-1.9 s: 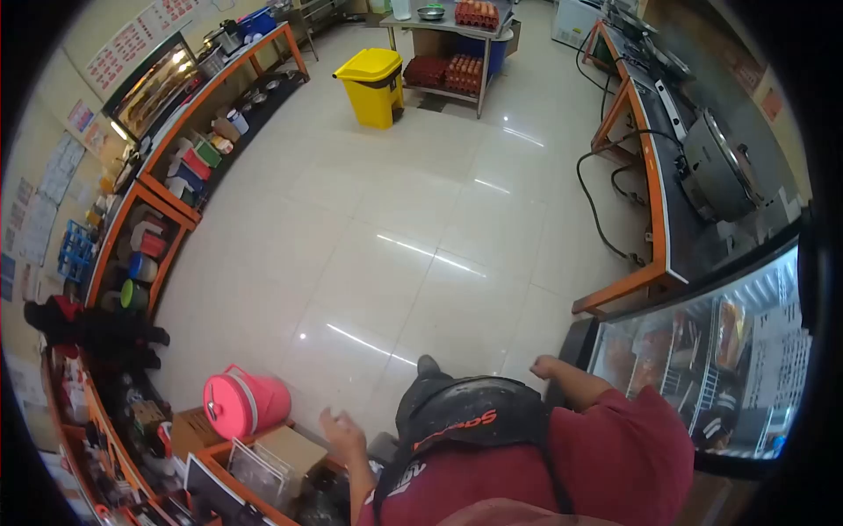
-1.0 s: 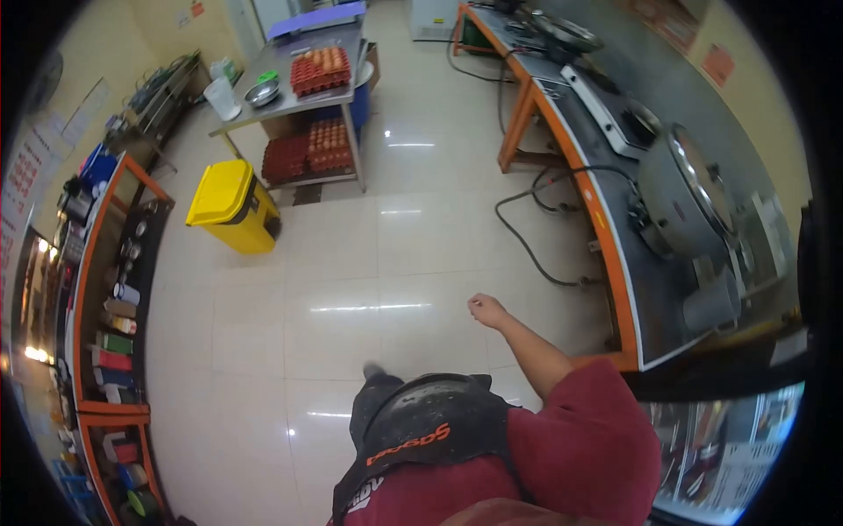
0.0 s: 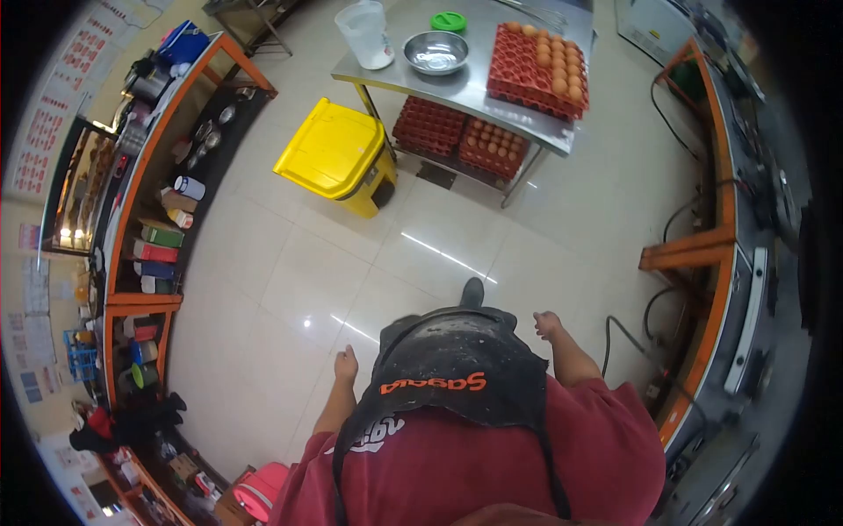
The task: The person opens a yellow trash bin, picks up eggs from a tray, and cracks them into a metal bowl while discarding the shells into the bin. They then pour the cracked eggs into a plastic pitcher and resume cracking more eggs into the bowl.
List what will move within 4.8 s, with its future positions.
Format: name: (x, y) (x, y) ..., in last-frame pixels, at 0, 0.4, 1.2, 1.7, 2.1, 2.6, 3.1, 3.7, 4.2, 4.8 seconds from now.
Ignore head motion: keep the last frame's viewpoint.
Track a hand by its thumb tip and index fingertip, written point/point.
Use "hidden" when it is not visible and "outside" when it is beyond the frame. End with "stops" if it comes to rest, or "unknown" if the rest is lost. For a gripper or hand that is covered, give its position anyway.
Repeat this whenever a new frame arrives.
yellow pedal trash bin: (337, 158) (337, 158) (337, 158) (337, 158) (337, 158) (337, 158) (309, 153) (323, 167) (327, 156) (327, 156)
left hand: (349, 344)/(348, 355) (373, 324)/(368, 340) (390, 289)/(386, 304) (359, 217)/(357, 232) (357, 213)/(363, 231) (356, 267)/(361, 280) (435, 325)/(435, 340) (421, 333)/(421, 348) (372, 290)/(371, 303) (355, 238)/(354, 248)
right hand: (532, 314)/(535, 320) (508, 226)/(513, 230) (519, 190)/(522, 200) (505, 180)/(514, 190) (473, 164)/(484, 172) (372, 158)/(374, 166) (362, 167)/(364, 169) (392, 182)/(392, 184) (400, 186)/(405, 190) (484, 187)/(491, 191)

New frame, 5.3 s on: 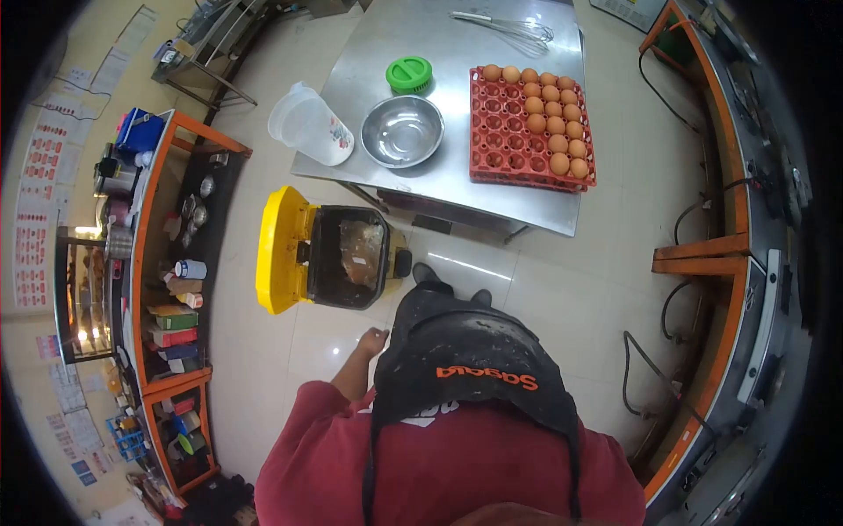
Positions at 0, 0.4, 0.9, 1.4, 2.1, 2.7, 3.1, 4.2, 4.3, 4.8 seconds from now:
brown egg: (491, 72) (491, 72) (491, 72) (491, 72) (489, 84) (486, 96) (491, 99) (478, 91) stops
pale brown egg: (511, 74) (511, 74) (511, 74) (511, 74) (510, 68) (502, 84) (519, 79) (394, 124) stops
left hand: (388, 331)/(380, 335) (388, 327)/(383, 333) (371, 317)/(379, 327) (353, 215)/(348, 230) (490, 78)/(486, 69) (503, 105)/(497, 92) (501, 109)/(490, 96) (394, 130)/(390, 121) stops
right hand: (535, 371)/(539, 372) (524, 343)/(523, 346) (501, 326)/(497, 332) (525, 232)/(527, 230) (516, 68)/(515, 67) (500, 94)/(510, 72) (513, 80)/(521, 76) (400, 129)/(396, 118) stops

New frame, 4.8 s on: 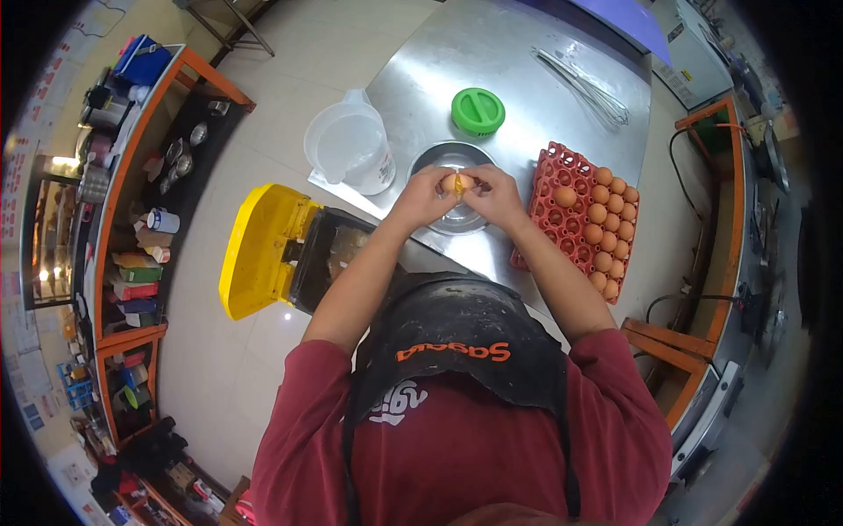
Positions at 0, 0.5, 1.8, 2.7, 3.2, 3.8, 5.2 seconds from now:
brown egg: (603, 176) (603, 176) (621, 192) (613, 200) (576, 197) (451, 183) (410, 204)
left hand: (457, 195)/(456, 174) (457, 191)/(452, 165) (560, 211)/(572, 186) (586, 215)/(581, 189) (570, 191)/(562, 171) (453, 194)/(446, 175) (418, 217)/(412, 190)
right hand: (464, 192)/(462, 172) (468, 189)/(465, 151) (628, 193)/(614, 194) (605, 206)/(620, 196) (595, 188)/(579, 188) (457, 194)/(453, 172) (439, 223)/(422, 179)

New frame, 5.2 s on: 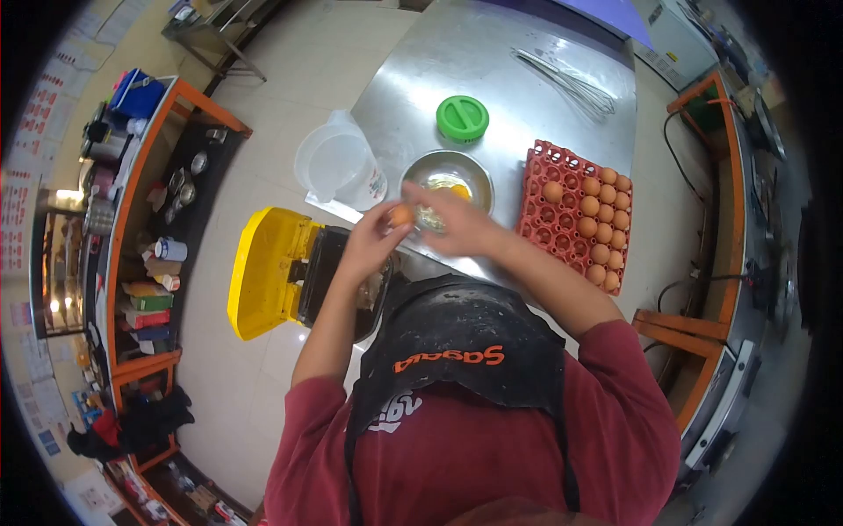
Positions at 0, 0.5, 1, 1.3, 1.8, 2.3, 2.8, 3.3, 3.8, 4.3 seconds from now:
brown egg: (591, 187) (593, 186) (591, 186) (600, 177) (588, 186) (599, 185) (498, 182) (444, 192) (450, 198) (448, 200)
left hand: (408, 227)/(400, 202) (402, 282)/(381, 273) (551, 208)/(556, 181) (555, 199)/(558, 176) (575, 202)/(572, 189) (566, 203)/(554, 181) (510, 191)/(506, 173) (448, 203)/(443, 181) (449, 205)/(452, 196) (449, 207)/(449, 201)
right hand: (428, 231)/(408, 190) (594, 188)/(598, 182) (589, 191)/(599, 194) (607, 172)/(604, 172) (587, 199)/(605, 181) (615, 186)/(605, 181) (512, 194)/(506, 178) (450, 202)/(447, 183) (454, 208)/(452, 193) (453, 211)/(452, 194)

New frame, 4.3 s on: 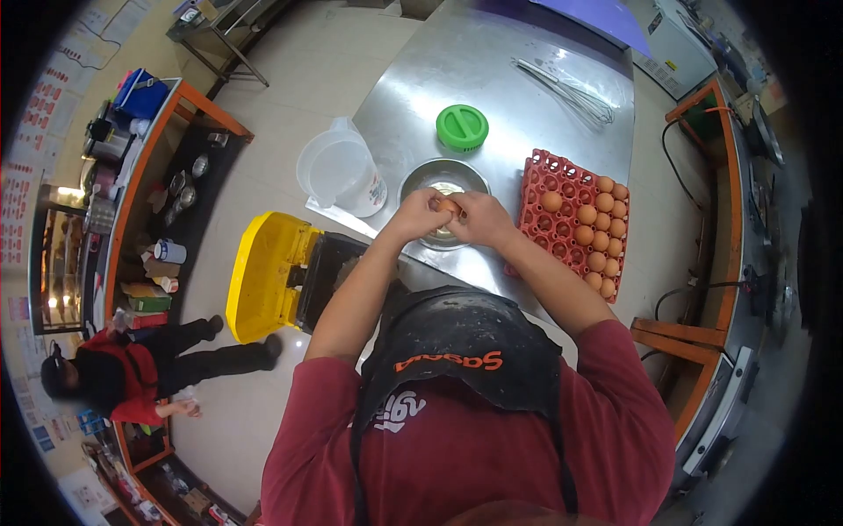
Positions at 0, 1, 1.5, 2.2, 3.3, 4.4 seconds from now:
brown egg: (551, 201) (551, 201) (551, 201) (551, 201) (551, 201) (571, 194)
brown egg: (587, 214) (587, 214) (587, 214) (587, 214) hidden (597, 196)
left hand: (448, 214)/(448, 209) (450, 215)/(450, 203) (446, 208)/(448, 196) (440, 206)/(442, 192) (353, 295)/(340, 287) (579, 212)/(575, 192)
right hand: (452, 218)/(450, 202) (455, 211)/(445, 193) (450, 209)/(443, 191) (462, 202)/(453, 187) (575, 209)/(575, 201) (592, 206)/(608, 191)

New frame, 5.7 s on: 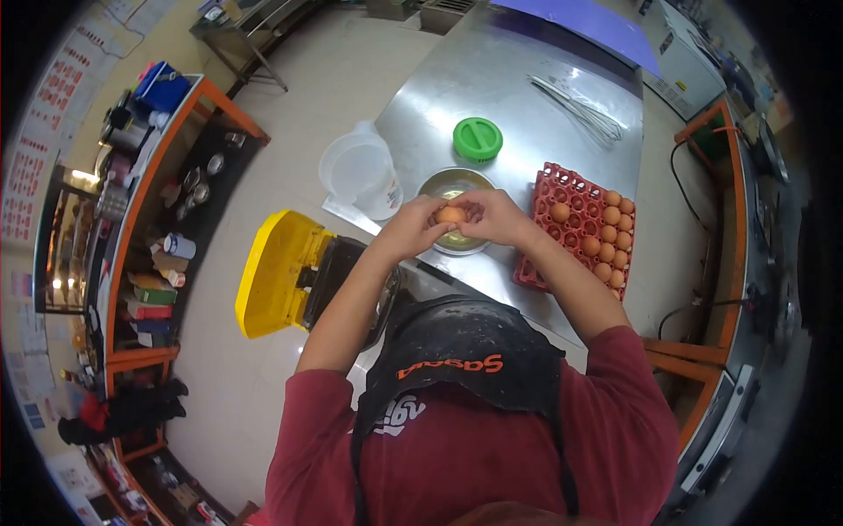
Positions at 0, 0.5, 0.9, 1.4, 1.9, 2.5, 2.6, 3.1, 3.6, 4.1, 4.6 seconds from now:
brown egg: (560, 212) (560, 212) (560, 212) (560, 212) (563, 212) (577, 219) (574, 222) (561, 216) (477, 205) (461, 213) (465, 216)
brown egg: (452, 214) (453, 205) (396, 253) hidden hidden hidden hidden hidden hidden hidden hidden
brown egg: (590, 246) (590, 246) (590, 246) (593, 243) (604, 265) (604, 220) (610, 220) (580, 239) stops
left hand: (451, 229)/(447, 204) (452, 219)/(446, 195) (397, 263)/(397, 243) (369, 304)/(358, 312) (551, 227)/(557, 200) (587, 238)/(586, 218) (581, 240)/(581, 219) (570, 236)/(569, 206) (485, 227)/(481, 189) (461, 223)/(458, 203) (464, 229)/(463, 208)
right hand: (460, 224)/(452, 204) (471, 211)/(470, 189) (428, 253)/(421, 229) (593, 257)/(592, 235) (607, 252)/(601, 254) (592, 230)/(613, 218) (596, 228)/(614, 217) (572, 247)/(584, 232) (488, 215)/(484, 192) (462, 222)/(466, 204) (469, 216)/(473, 204)

